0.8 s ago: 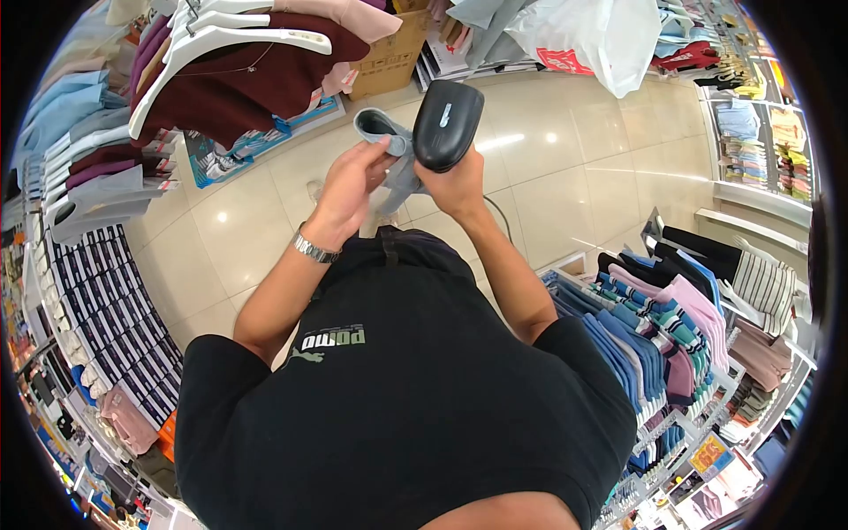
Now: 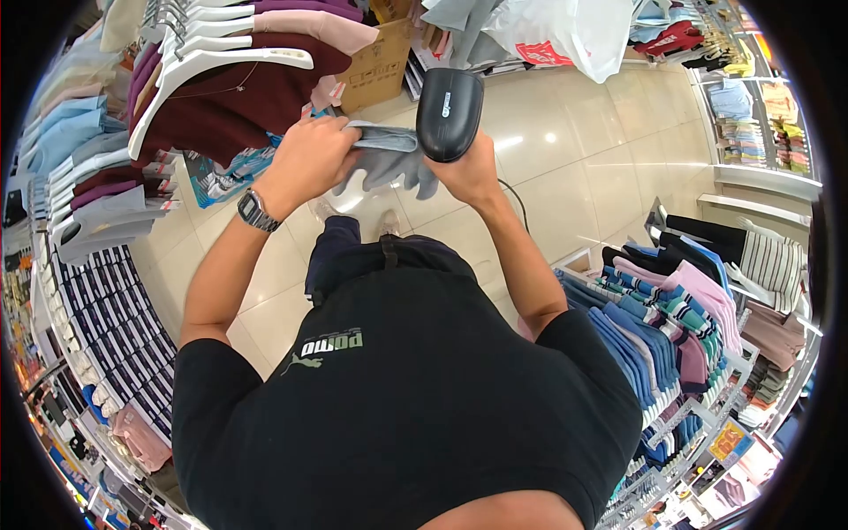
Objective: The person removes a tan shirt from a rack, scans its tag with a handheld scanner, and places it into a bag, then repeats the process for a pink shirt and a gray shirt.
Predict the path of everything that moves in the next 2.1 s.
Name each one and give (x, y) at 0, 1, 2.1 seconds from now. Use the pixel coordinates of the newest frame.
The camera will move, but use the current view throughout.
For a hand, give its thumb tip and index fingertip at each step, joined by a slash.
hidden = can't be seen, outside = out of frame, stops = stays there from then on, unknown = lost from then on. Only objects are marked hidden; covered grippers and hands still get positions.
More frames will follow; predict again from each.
black handheld barcode scanner: (449, 115) outside (538, 85)
light gray shirt: (390, 155) (407, 68) (439, 169)
left hand: (354, 152)/(350, 137) (376, 137)/(384, 111) (405, 187)/(419, 154)
right hand: (425, 150)/(436, 122) outside (510, 106)/(509, 99)

